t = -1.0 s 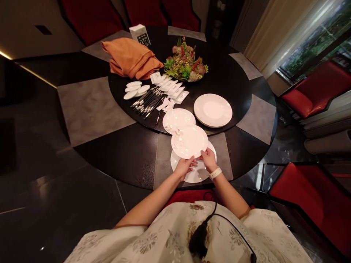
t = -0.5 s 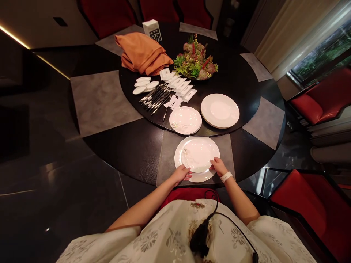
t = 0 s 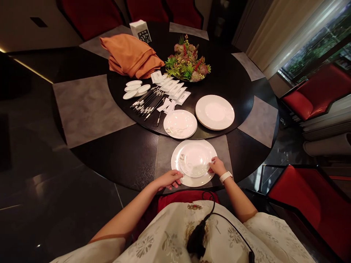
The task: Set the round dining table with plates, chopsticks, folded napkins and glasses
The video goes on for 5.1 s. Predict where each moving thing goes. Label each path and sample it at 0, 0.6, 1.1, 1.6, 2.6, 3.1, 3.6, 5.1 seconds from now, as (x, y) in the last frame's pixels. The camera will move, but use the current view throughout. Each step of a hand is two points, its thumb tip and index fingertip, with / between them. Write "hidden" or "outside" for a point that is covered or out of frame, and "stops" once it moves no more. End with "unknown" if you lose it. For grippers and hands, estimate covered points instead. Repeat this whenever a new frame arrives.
large white plate: (215, 112) (215, 111) (234, 123) (291, 132) (267, 123) (268, 121) (262, 117) (261, 119)
small patterned white plate: (180, 123) (180, 123) (185, 128) (222, 131) (272, 135) (275, 132) (276, 130) (260, 116)
left hand: (185, 175)/(181, 178) (173, 133)/(169, 133) (175, 141)/(174, 140) unknown
right hand: (210, 164)/(211, 161) (217, 125)/(218, 130) (245, 130)/(242, 129) (289, 119)/(292, 121) (265, 114)/(268, 114) (271, 116)/(269, 116) (266, 113)/(265, 114) (262, 119)/(264, 118)

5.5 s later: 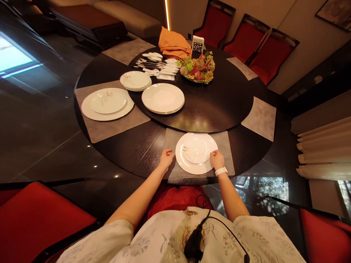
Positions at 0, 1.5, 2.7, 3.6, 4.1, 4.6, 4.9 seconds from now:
wet wipe packet with crest: hidden hidden (143, 109) (117, 130) (64, 93) (75, 88) (85, 88)
wet wipe packet with crest: hidden hidden (162, 133) (172, 166) (168, 162) stops
left hand: (175, 153)/(172, 149) (171, 93)/(171, 88) (142, 114)/(148, 116) (120, 133)/(124, 134) (65, 96)/(74, 96) (84, 85)/(96, 85) (88, 94)/(94, 90)
right hand: (210, 153)/(211, 152) (218, 125)/(224, 126) (168, 129)/(167, 132) (169, 172)/(169, 177) (162, 163)/(160, 168) (116, 138)/(120, 148) (114, 129)/(119, 141)

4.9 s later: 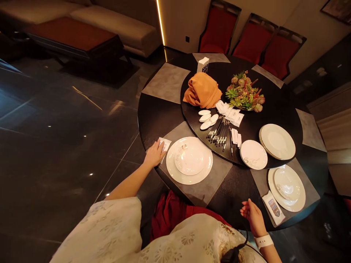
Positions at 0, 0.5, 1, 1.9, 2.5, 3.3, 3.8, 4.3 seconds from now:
pair of black chopsticks: hidden hidden (212, 129) (211, 156) (211, 179) (214, 179) (209, 177) (206, 178)
white oval chopstick rest: hidden (206, 126) (206, 126) (224, 143) (221, 172) (218, 170) (219, 167) (219, 167)
left hand: (165, 151)/(164, 143) (194, 138)/(193, 136) (209, 137)/(207, 136) unknown
right hand: (248, 199)/(243, 204) (230, 154)/(229, 157) (217, 135)/(216, 136) (226, 143)/(224, 141) (226, 175)/(223, 167) (219, 175)/(221, 171) (219, 172)/(222, 169) (219, 172)/(222, 168)

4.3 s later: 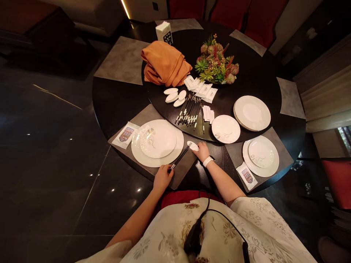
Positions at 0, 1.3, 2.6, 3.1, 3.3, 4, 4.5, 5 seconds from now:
slim white toothpick packet: hidden (205, 111) hidden hidden hidden (180, 158) (184, 164) (185, 161)
left hand: (172, 169)/(172, 167) (183, 183)/(184, 183) (203, 174)/(208, 167) (197, 176)/(199, 165) (193, 176)/(192, 161) (177, 156)/(181, 146) (181, 158)/(183, 152) (178, 152)/(178, 145)
right hand: (194, 151)/(196, 147) (210, 115)/(210, 111) (192, 142)/(192, 143) unknown

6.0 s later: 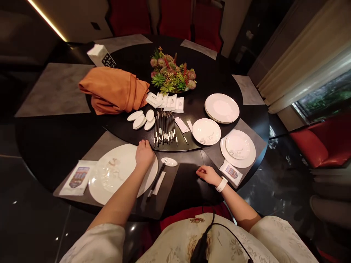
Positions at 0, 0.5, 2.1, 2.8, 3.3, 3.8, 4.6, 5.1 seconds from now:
pair of black chopsticks: hidden hidden (229, 128) (258, 145) (247, 137) (242, 137) (244, 138) (249, 134)
white oval chopstick rest: (139, 121) (139, 121) (183, 134) (235, 121) (239, 127) (239, 127) (243, 126) (243, 126)
round black turntable: (166, 95) (187, 96) (213, 95) stops
left hand: (149, 149)/(146, 141) (184, 150)/(180, 143) (195, 134)/(191, 135) (246, 122)/(235, 115) (241, 129)/(239, 124) (238, 131)/(237, 127) (239, 122)/(238, 121) (220, 119)/(216, 119)
right hand: (196, 173)/(197, 175) (212, 148)/(212, 150) (237, 131)/(236, 129) (265, 147)/(263, 148) (255, 143)/(255, 142) (252, 142)/(250, 139) (255, 143)/(256, 140) (257, 134)/(256, 132)

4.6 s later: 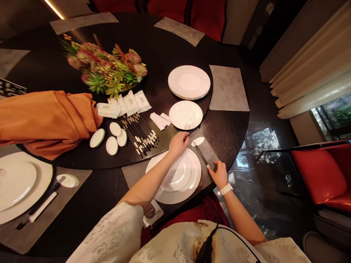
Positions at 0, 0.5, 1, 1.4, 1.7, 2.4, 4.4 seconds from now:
slim white toothpick packet: (157, 121) (155, 120) (192, 159) (198, 165) (210, 156) (210, 156) hidden
round black turntable: (104, 96) (104, 96) (104, 96) (104, 96) (104, 96) (83, 103) (64, 97)
orange cloth napkin: (47, 121) (47, 121) (47, 121) (47, 121) (47, 121) (47, 121) outside
left hand: (186, 137)/(189, 134) (162, 129)/(158, 128) unknown
right hand: (210, 168)/(213, 164) (204, 161)/(206, 156) (190, 161)/(191, 160) (200, 167)/(201, 166) (214, 159)/(212, 158) (213, 156)/(214, 157) unknown

